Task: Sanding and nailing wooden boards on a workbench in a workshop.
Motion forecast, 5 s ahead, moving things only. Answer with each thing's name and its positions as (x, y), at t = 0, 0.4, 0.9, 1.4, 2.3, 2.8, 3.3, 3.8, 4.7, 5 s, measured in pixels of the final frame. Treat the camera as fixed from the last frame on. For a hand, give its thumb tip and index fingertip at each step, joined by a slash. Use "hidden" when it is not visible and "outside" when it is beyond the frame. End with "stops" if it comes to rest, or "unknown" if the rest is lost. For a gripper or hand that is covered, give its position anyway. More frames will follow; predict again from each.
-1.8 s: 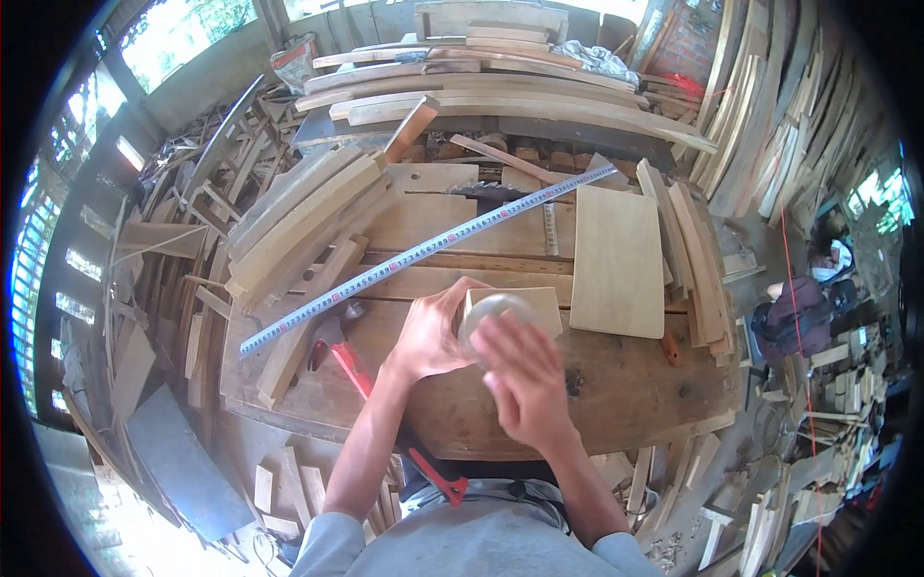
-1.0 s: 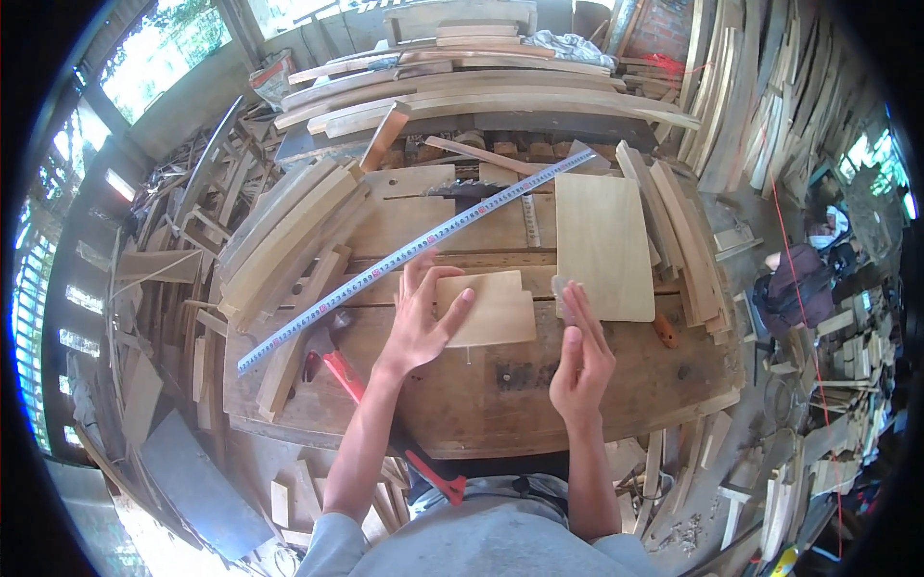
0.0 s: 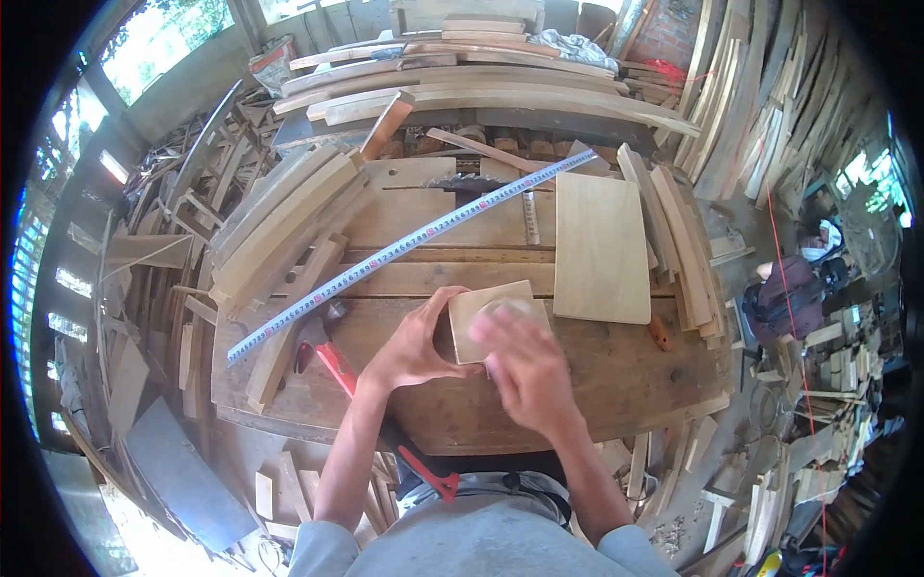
round sandpaper disc: (507, 322) (545, 304) (490, 331) (488, 315) (515, 319) (514, 325) (482, 336) (526, 314) (497, 302) (532, 301)
right hand: (498, 351)/(490, 316) (503, 341)/(502, 307) (487, 367)/(474, 333) (468, 355)/(458, 322) (485, 366)/(475, 329) (504, 362)/(491, 333) (488, 362)/(476, 330) (501, 361)/(491, 327) (475, 350)/(461, 318) (503, 344)/(493, 312)

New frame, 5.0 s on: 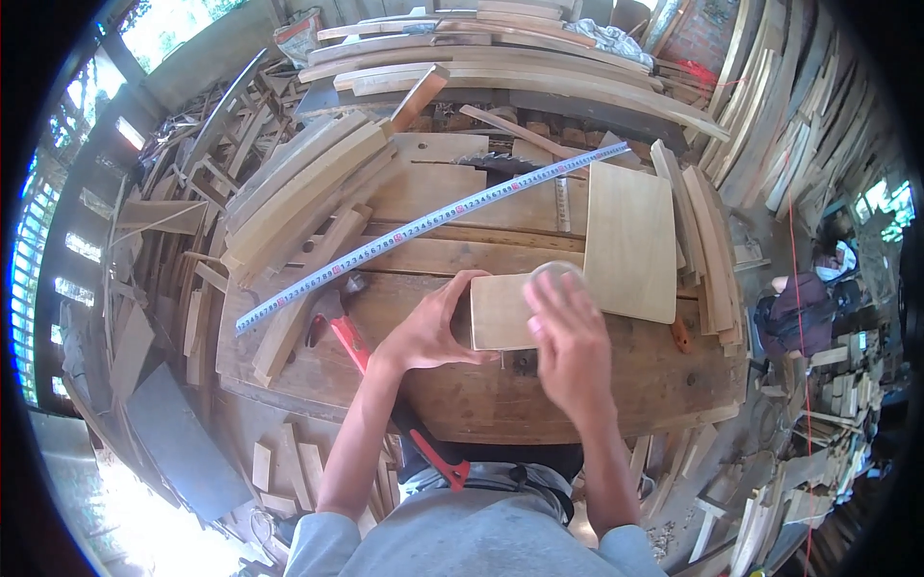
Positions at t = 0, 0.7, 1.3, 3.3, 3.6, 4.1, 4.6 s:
round sandpaper disc: (557, 288) (513, 330) (497, 324) (564, 291) (534, 321) (557, 286) (602, 293)
right hand: (524, 331)/(516, 297) (510, 367)/(501, 336) (500, 355)/(488, 324) (519, 353)/(514, 319) (513, 372)/(507, 340) (525, 332)/(525, 301) (621, 323)/(611, 302)

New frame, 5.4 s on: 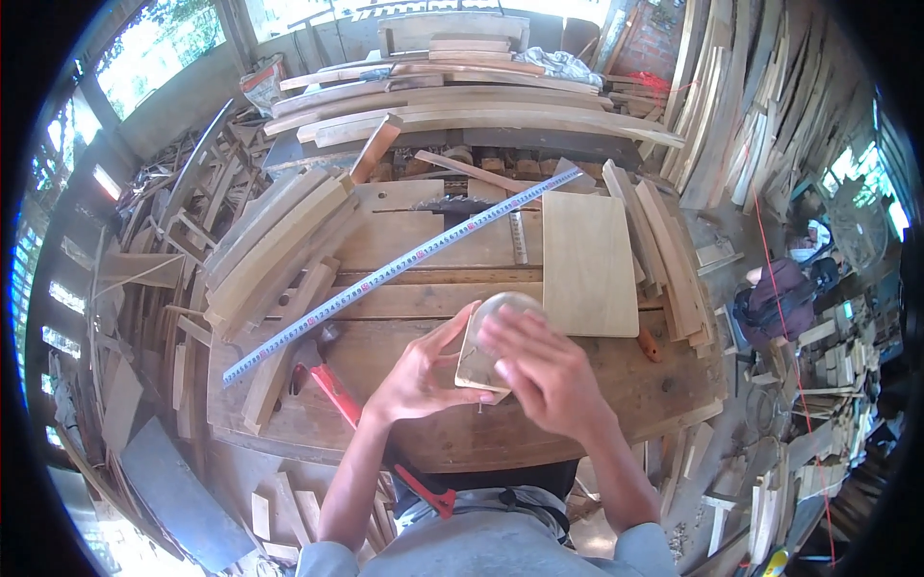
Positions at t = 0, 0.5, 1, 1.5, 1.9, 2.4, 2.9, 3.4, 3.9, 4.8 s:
small wooden box assembly: (488, 355) (483, 354) (492, 346) (466, 366) (494, 346) (498, 344) (470, 366) (486, 361) (471, 368) (483, 360)
round sandpaper disc: (508, 320) (521, 328) (469, 354) (495, 338) (463, 375) (473, 370) (496, 332) (517, 319) (491, 357) (525, 316)
left hand: (486, 405)/(477, 303) (462, 407)/(456, 317) (480, 396)/(464, 333) stops
right hand: (499, 375)/(478, 345) (518, 367)/(504, 335) (477, 394)/(459, 356) (483, 386)/(466, 352) (471, 414)/(448, 379) (482, 406)/(460, 368) (481, 401)/(462, 365) (499, 386)/(482, 348) (496, 397)/(475, 361) (510, 385)/(492, 351)

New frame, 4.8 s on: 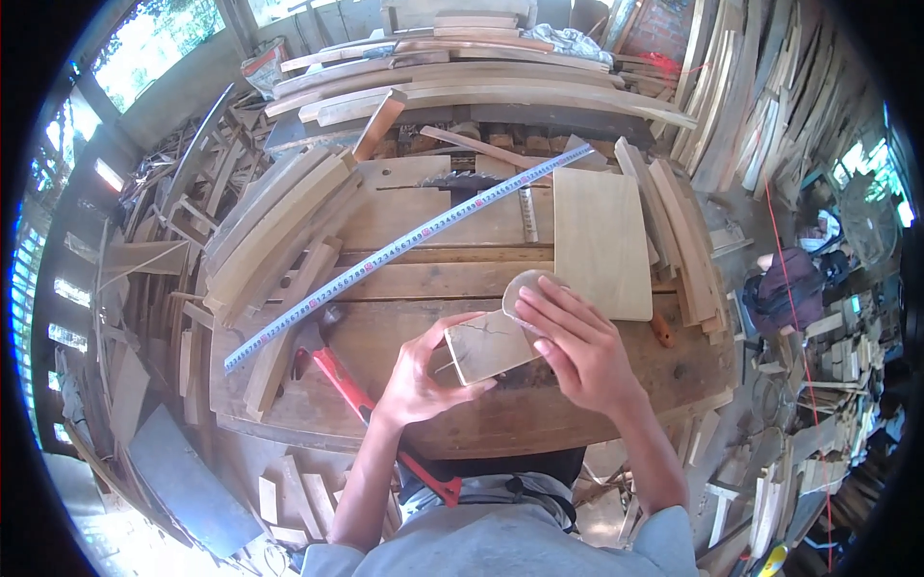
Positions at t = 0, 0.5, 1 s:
round sandpaper disc: (536, 299) (514, 319) (472, 375)
right hand: (520, 370)/(501, 335) (512, 372)/(493, 334) (483, 413)/(455, 380)

